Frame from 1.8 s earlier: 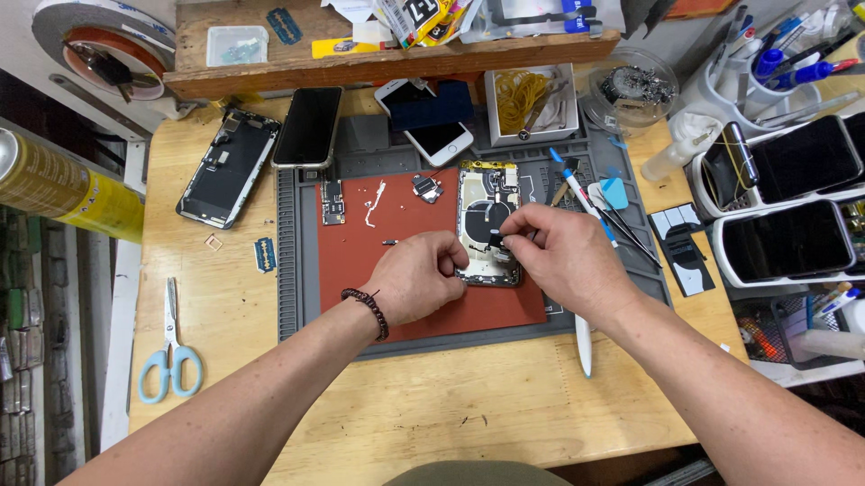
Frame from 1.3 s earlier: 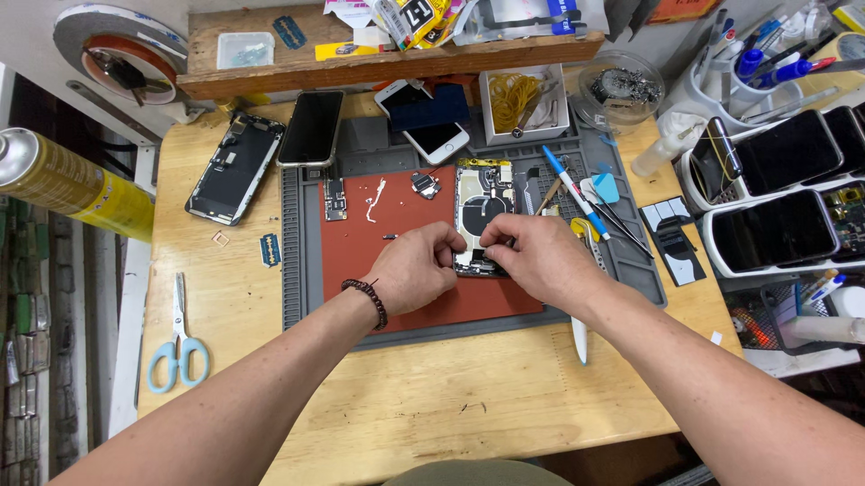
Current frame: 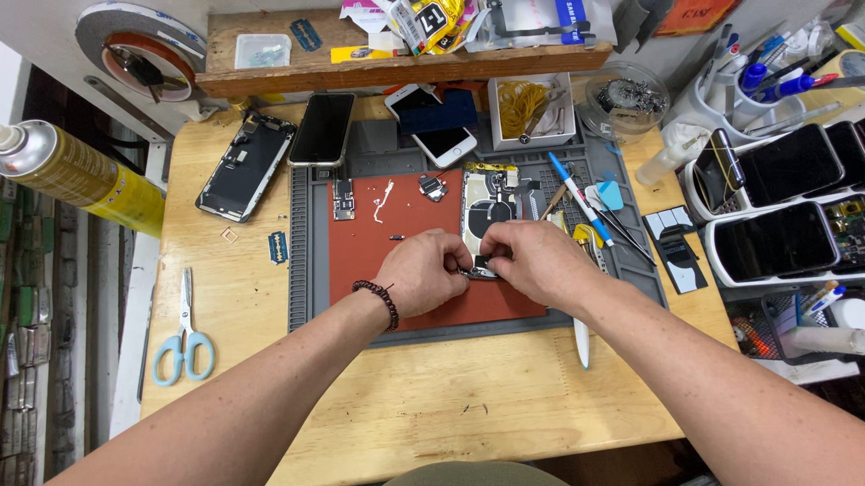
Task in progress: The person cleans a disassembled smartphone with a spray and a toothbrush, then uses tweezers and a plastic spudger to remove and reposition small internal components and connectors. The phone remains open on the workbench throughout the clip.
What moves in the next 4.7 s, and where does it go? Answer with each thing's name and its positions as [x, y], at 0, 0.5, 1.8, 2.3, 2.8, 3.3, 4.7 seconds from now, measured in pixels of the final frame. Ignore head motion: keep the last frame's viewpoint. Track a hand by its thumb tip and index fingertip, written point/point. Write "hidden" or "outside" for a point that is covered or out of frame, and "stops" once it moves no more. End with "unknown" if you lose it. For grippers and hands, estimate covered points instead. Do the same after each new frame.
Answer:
black charging port flex cable: [527, 208] [527, 208] [489, 250] [435, 227] [431, 254] [425, 255] [421, 220]
left hand: [462, 282]/[462, 271] [461, 286]/[463, 274] [479, 275]/[472, 246] [406, 256]/[406, 261] [395, 290]/[395, 294] [396, 291]/[375, 277] [463, 265]/[455, 258]
right hand: [491, 265]/[488, 254] [491, 267]/[489, 254] [497, 246]/[493, 237] [495, 267]/[494, 260] [492, 270]/[498, 270] [489, 274]/[485, 267] [485, 270]/[485, 264]

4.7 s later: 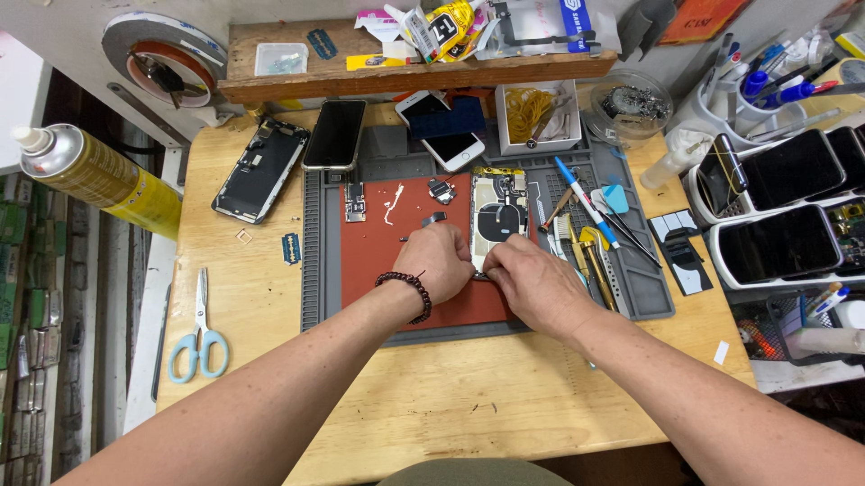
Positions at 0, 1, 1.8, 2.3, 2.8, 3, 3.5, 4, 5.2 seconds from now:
black charging port flex cable: [431, 221] [431, 221] [431, 221] [431, 221] [431, 221] [431, 221] [431, 221] [431, 221] [428, 258]
left hand: [469, 268]/[461, 262] [469, 280]/[473, 272] [470, 278]/[478, 273] [471, 275]/[478, 277] [474, 279]/[475, 278] [474, 277]/[480, 276] [467, 275]/[479, 275] [469, 279]/[476, 278] [413, 300]/[398, 287]

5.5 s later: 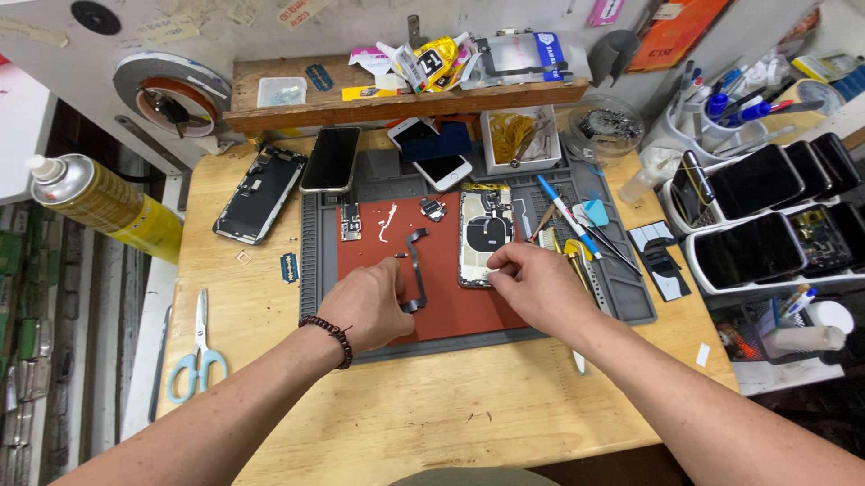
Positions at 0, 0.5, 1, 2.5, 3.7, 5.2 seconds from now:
black charging port flex cable: [418, 274] [425, 292] [525, 193] [525, 241] [537, 239] [514, 241]
left hand: [400, 319]/[389, 298] [407, 315]/[401, 311] [497, 256]/[492, 223] [473, 274]/[468, 270] [478, 280]/[459, 270] [462, 282]/[472, 269]
right hand: [492, 280]/[494, 271] [478, 279]/[478, 274] [512, 226]/[514, 224] [504, 258]/[505, 244] [514, 255]/[512, 249] [495, 274]/[490, 267]

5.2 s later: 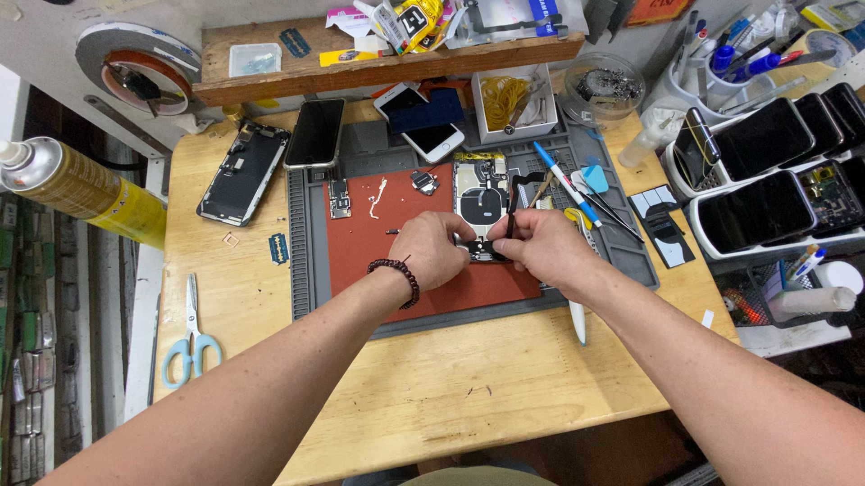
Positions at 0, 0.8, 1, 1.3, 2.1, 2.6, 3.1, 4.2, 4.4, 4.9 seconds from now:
right hand: [494, 248]/[489, 241] [499, 244]/[495, 240] [499, 245]/[495, 240] [497, 248]/[493, 241] [492, 268]/[493, 256] [492, 265]/[492, 255] [492, 267]/[491, 260] [486, 261]/[488, 255] [487, 264]/[488, 256] [493, 266]/[491, 255]

